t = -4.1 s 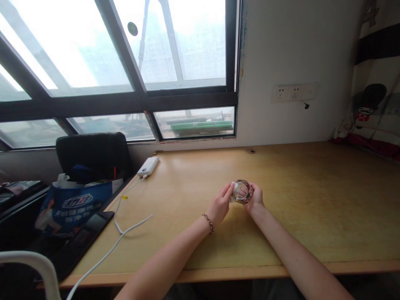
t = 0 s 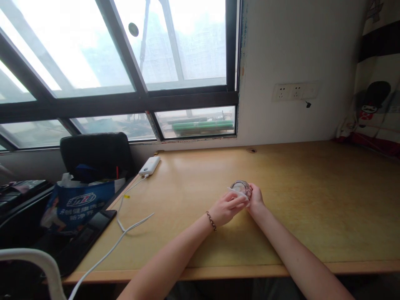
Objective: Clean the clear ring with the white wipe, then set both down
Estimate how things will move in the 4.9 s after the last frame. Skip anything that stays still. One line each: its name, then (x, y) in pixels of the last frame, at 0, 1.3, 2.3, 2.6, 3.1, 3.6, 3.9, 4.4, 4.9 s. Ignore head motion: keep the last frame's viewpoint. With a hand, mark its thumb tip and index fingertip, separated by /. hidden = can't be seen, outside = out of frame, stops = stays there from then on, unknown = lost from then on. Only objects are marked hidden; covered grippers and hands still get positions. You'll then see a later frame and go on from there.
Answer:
clear glass ring: (241, 191) hidden hidden (236, 197) (239, 192) (237, 195) (237, 196) (226, 187) (225, 187)
white wipe: (239, 193) (231, 187) (240, 205) (229, 195) (230, 202) (225, 201) (228, 202) (223, 190) (220, 186)
left hand: (241, 208)/(250, 203) (229, 192)/(235, 187) (237, 201)/(240, 201) (227, 187)/(226, 190) (234, 197)/(234, 195) (236, 197)/(236, 197) (236, 193)/(241, 200) (217, 181)/(230, 183) (225, 189)/(219, 181)

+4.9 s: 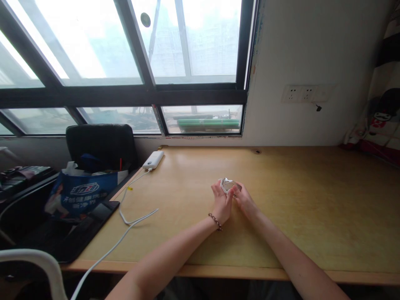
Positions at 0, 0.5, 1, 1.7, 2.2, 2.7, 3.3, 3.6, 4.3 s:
white wipe: (225, 185) (224, 183) (226, 190) (226, 187) (228, 182) (230, 183) (223, 181) (221, 176) (227, 179)
left hand: (231, 188)/(224, 180) (223, 181)/(229, 181) (224, 182)/(237, 182) (235, 193)/(226, 180) (223, 179)/(232, 180) (223, 180)/(233, 178) (223, 181)/(229, 183) (220, 180)/(227, 179) (223, 179)/(232, 178)

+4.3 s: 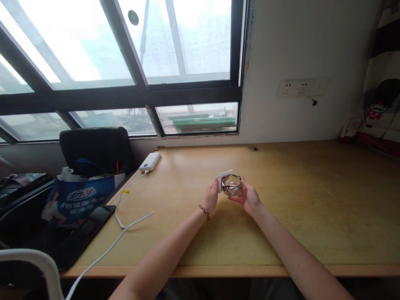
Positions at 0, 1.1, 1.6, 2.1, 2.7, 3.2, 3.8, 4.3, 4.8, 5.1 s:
clear glass ring: (232, 185) (236, 184) (237, 183) (236, 184) (235, 189) (237, 184) (243, 179) (231, 183) (230, 181) (228, 180)
white wipe: (223, 178) (236, 183) (237, 186) (241, 187) (234, 181) (235, 183) (240, 185) (226, 191) (227, 185) (225, 184)
left hand: (218, 178)/(228, 177) (232, 190)/(239, 187) (235, 196)/(241, 186) (238, 200)/(244, 189) (231, 190)/(235, 180) (234, 193)/(236, 182) (237, 199)/(242, 187) (222, 180)/(231, 187) (223, 176)/(228, 180) (222, 177)/(227, 181)
right hand: (241, 179)/(234, 180) (244, 178)/(239, 179) (246, 178)/(241, 179) (245, 179)/(241, 181) (240, 181)/(234, 181) (245, 179)/(239, 179) (252, 177)/(246, 177) (242, 177)/(236, 178) (239, 180)/(239, 175) (227, 190)/(225, 184)

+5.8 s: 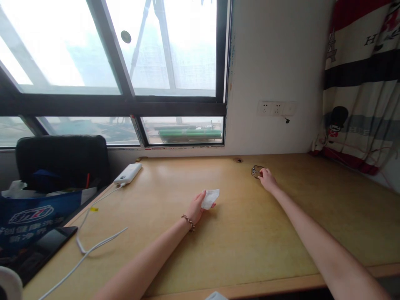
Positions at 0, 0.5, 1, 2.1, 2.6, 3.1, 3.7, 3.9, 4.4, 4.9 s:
clear glass ring: (258, 172) (267, 174) stops
white wipe: (210, 198) (211, 199) (211, 197) (214, 198) (220, 196) (216, 198) (218, 201) stops
left hand: (207, 191)/(212, 194) (207, 192)/(213, 194) (205, 189)/(215, 191) (216, 205)/(213, 203) (210, 199)/(206, 201) (212, 200)/(207, 191) (214, 202)/(214, 194) (214, 205)/(214, 194) (208, 203)/(209, 200) (206, 200)/(208, 200)
right hand: (260, 177)/(259, 174) (270, 180)/(270, 176) (222, 193)/(224, 189) (216, 205)/(218, 195) (232, 191)/(230, 191) (229, 195)/(228, 194) (224, 198)/(221, 198) (224, 200)/(221, 198) (230, 201)/(225, 199) (231, 197)/(228, 200)

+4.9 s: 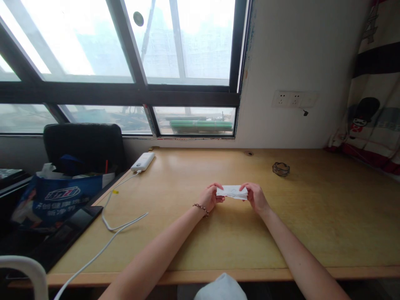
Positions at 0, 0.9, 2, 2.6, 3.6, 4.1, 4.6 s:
white wipe: (232, 193) (228, 193) (230, 197) (231, 178) (237, 188) (245, 190) (293, 199)
left hand: (220, 190)/(221, 189) (223, 187)/(225, 189) (222, 186)/(223, 190) (223, 187)/(224, 185) (225, 193)/(229, 190) (233, 205)/(232, 203) (233, 205)/(233, 204)
right hand: (245, 188)/(241, 191) (238, 189)/(243, 194) (238, 191)/(238, 195) (245, 183)/(242, 181) (244, 188)/(242, 188) (239, 204)/(239, 195) (293, 209)/(287, 203)

